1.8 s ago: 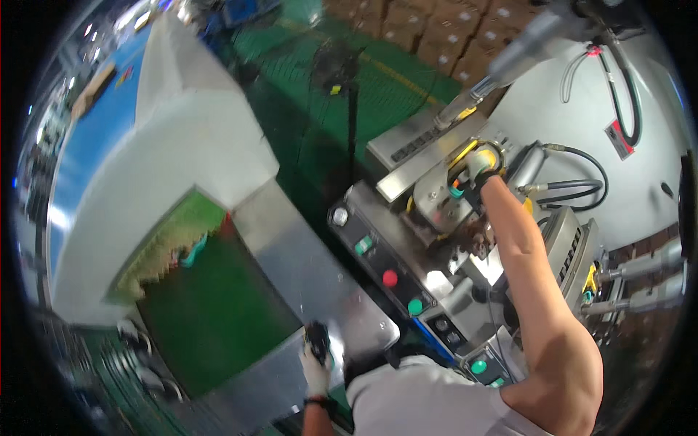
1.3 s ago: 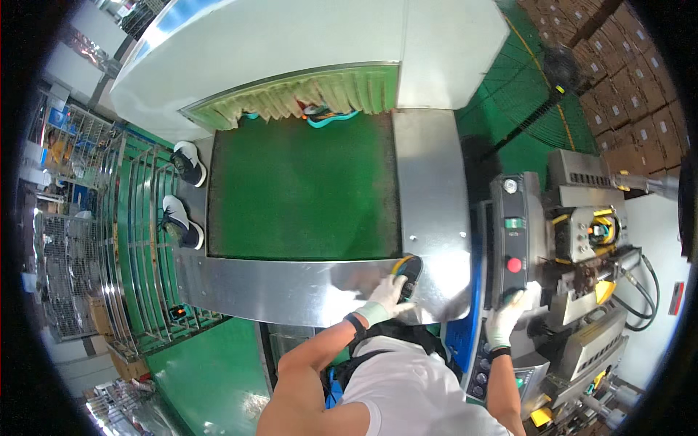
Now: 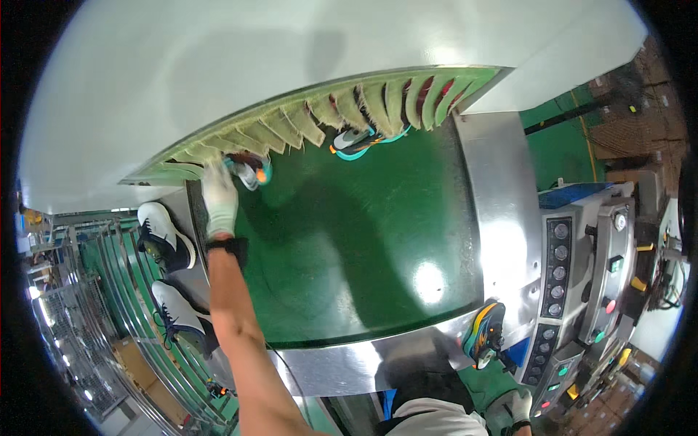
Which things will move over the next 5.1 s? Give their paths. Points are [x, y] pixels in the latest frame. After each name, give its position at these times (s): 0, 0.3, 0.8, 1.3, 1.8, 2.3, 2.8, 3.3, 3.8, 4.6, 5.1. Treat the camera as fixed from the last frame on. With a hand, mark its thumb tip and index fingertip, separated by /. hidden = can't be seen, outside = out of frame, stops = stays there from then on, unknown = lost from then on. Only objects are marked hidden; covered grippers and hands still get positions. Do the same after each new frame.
black and teal sneaker: [484, 332] [484, 332] [484, 332] [484, 332] [484, 332] [484, 332] [484, 332] [484, 332] [493, 327] [501, 373] outside
black and teal sneaker: [249, 169] [352, 284] [585, 404] outside outside [600, 416] [602, 353] [624, 375] stops
black and teal sneaker: hidden hidden hidden hidden [601, 347] [610, 381] [546, 374] [507, 318] [523, 341] [524, 404] outside
left hand: [223, 167]/[219, 159] [335, 271]/[330, 260] [561, 398]/[577, 388] [599, 391]/[607, 384] [597, 344]/[610, 331] [608, 370]/[615, 357] [533, 371]/[531, 352] [488, 326]/[493, 304] [499, 354]/[502, 331] [508, 389]/[520, 377] outside
right hand: [515, 395]/[520, 390] [517, 368]/[526, 357] [549, 390]/[558, 369] outside/[555, 425] outside [586, 412]/[585, 409] [602, 342]/[601, 344] [612, 365]/[623, 362] [526, 367]/[552, 350] [518, 404]/[521, 394] outside

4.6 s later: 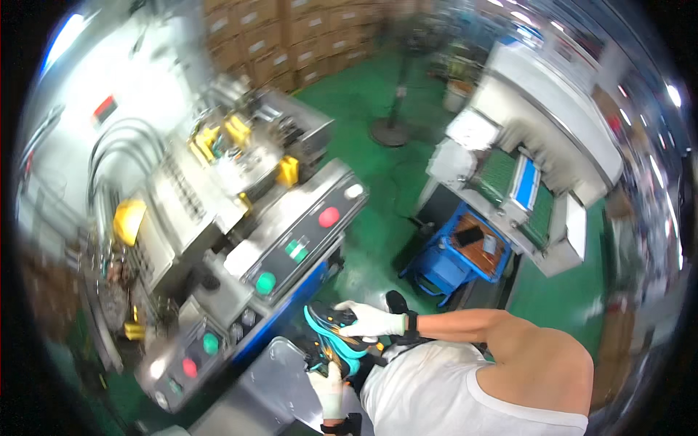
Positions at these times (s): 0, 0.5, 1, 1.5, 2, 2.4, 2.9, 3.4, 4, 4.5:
black and teal sneaker: [109, 260] [109, 260] [109, 260] [109, 260] [109, 260] [109, 260] [109, 260] [109, 260] [109, 260] [125, 260]
black and teal sneaker: [329, 361] [497, 197] [523, 156] hidden hidden hidden hidden hidden hidden hidden
black and teal sneaker: [338, 329] [547, 215] [556, 197] [525, 169] hidden hidden hidden hidden hidden hidden
black and teal sneaker: outside outside outside outside outside outside outside [234, 407] [207, 247] [213, 243]
left hand: [333, 364]/[318, 350] [484, 214]/[479, 196] [517, 168]/[510, 154] [341, 334]/[335, 338] outside outside outside [242, 417]/[211, 403] [132, 280]/[117, 274] [129, 262]/[119, 267]
right hand: [343, 333]/[337, 311] [542, 226]/[548, 223] [547, 201]/[563, 200] [426, 261]/[417, 252] [362, 301]/[356, 294] [403, 278]/[406, 278] [311, 352]/[308, 344] [239, 383]/[236, 385] [248, 250]/[230, 255] [244, 263]/[241, 256]

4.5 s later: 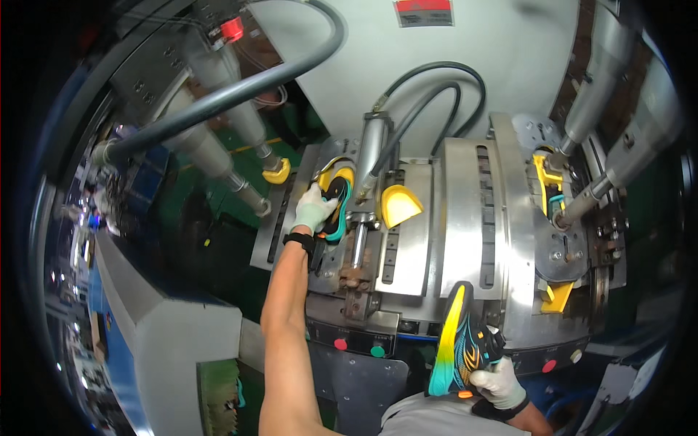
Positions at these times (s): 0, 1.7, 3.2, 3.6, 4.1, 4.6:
black and teal sneaker: [335, 207] [347, 412] stops
black and teal sneaker: [464, 343] [338, 217] hidden hidden hidden hidden
black and teal sneaker: [234, 435] [234, 435] [234, 435] outside outside [439, 409]
left hand: [335, 202]/[318, 194] [363, 412]/[343, 411] outside outside outside [440, 422]/[454, 417]
right hand: [468, 378]/[465, 346] [306, 195]/[312, 191] [458, 409]/[472, 398] [432, 407]/[444, 392] [397, 427]/[407, 408] [428, 419]/[443, 393]

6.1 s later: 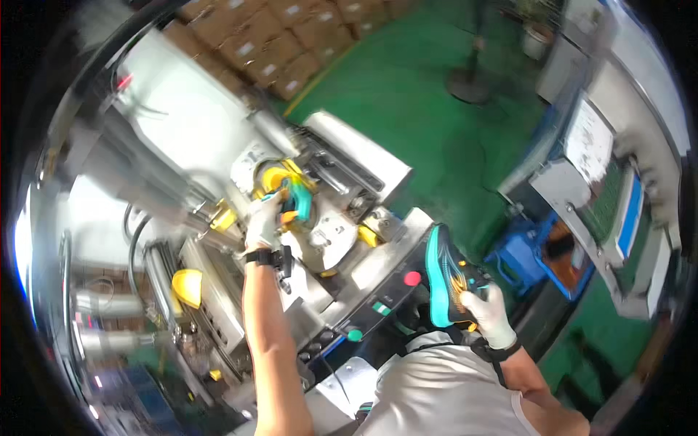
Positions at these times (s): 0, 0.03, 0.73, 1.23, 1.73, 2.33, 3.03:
black and teal sneaker: [364, 412] [364, 412] [364, 412] [364, 412] [364, 412] [380, 413] [371, 405]
black and teal sneaker: [292, 201] [282, 207] [347, 402] [359, 389] stops
black and teal sneaker: [453, 278] [446, 279] [288, 196] [287, 200] [296, 188] [256, 268] [256, 268]
left hand: [267, 205]/[268, 208] [266, 203]/[270, 208] [347, 410]/[332, 402] [372, 394]/[352, 399] [374, 386]/[355, 394] [394, 412]/[382, 428] [376, 411]/[371, 413]
right hand: [454, 298]/[450, 283] [457, 296]/[452, 282] [276, 195]/[282, 185] [275, 197]/[282, 186] [288, 194]/[290, 172] [376, 331]/[340, 325] [371, 388]/[368, 369]

